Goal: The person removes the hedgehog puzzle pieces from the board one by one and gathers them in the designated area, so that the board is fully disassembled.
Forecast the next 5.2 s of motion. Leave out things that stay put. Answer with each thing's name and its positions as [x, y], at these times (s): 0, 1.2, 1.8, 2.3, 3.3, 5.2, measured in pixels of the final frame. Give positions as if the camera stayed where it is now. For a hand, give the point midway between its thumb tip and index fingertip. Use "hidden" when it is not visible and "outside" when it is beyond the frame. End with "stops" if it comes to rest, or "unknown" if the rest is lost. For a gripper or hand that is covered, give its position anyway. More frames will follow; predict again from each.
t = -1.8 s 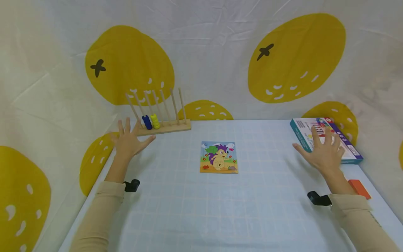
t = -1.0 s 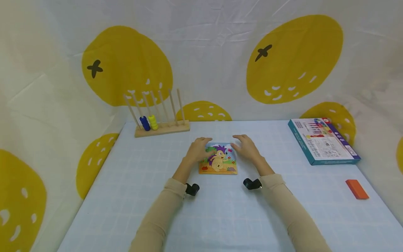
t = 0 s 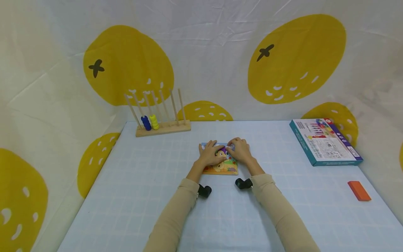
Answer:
sky-blue corner puzzle piece with pink butterfly: [229, 148] [228, 147] [253, 144] [283, 146] [279, 146] [279, 146]
right hand: [227, 148] [227, 148] [254, 142] [288, 144] [284, 148] [286, 147]

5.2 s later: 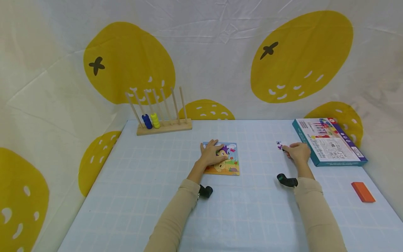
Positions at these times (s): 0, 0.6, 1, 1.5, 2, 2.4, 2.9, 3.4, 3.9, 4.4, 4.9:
purple and green puzzle piece: [220, 147] [220, 147] [220, 147] [219, 147] [220, 148] [220, 148] [220, 147] [220, 146] [249, 140] [268, 145] [266, 145]
right hand: [289, 147] [262, 142] [230, 145] [220, 148] [221, 149] [221, 150] [222, 148] [224, 145] [253, 139] [274, 145] [272, 145]

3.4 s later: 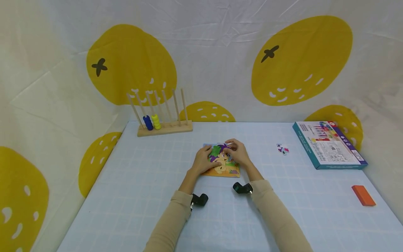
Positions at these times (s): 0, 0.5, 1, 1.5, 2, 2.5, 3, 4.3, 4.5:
purple and green puzzle piece: [220, 148] [250, 142] [268, 147] stops
right hand: [225, 147] [253, 141] [275, 147] [273, 147] [274, 148] [274, 148] [272, 149] [275, 150] [275, 150]

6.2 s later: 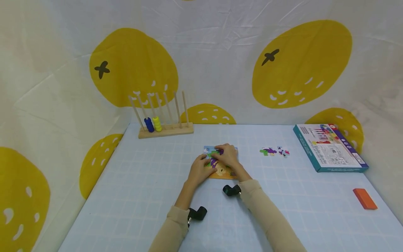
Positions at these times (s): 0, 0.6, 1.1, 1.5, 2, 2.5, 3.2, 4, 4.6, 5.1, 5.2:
blue and green corner puzzle piece: [210, 151] [210, 151] [210, 152] [210, 151] [223, 146] [252, 147] [253, 149] stops
right hand: [212, 151] [211, 152] [212, 152] [213, 151] [227, 145] [256, 144] [256, 146] [257, 147] [258, 143] [236, 155] [232, 158]

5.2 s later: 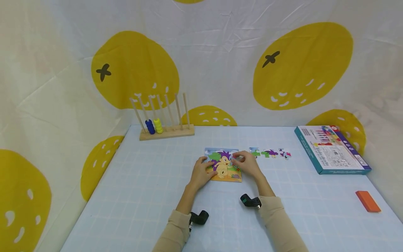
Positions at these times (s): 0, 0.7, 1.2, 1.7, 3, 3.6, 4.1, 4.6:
puzzle piece with beige hedgehog snout and flowers: [232, 165] [232, 165] [232, 164] [232, 165] [233, 164] [233, 164] [235, 163] [270, 164]
left hand: [215, 168] [218, 170] [222, 166] stops
right hand: [233, 159] [233, 164] [235, 166] [235, 165] [236, 167] [236, 166] [239, 160] [276, 161]

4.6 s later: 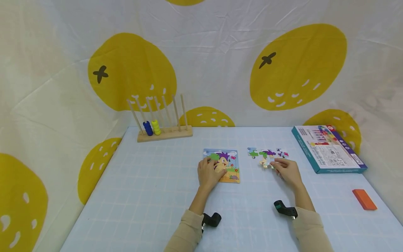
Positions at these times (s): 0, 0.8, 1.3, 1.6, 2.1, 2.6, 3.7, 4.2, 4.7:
puzzle piece with beige hedgehog snout and flowers: [268, 164] [287, 169] stops
left hand: [221, 167] [221, 167] [221, 167] [221, 167] [221, 167] [221, 167] [217, 169] [216, 171] [213, 172]
right hand: [273, 161] [296, 167] [295, 169] [295, 169] [295, 171] [296, 170] [246, 160] [223, 159] [218, 162]

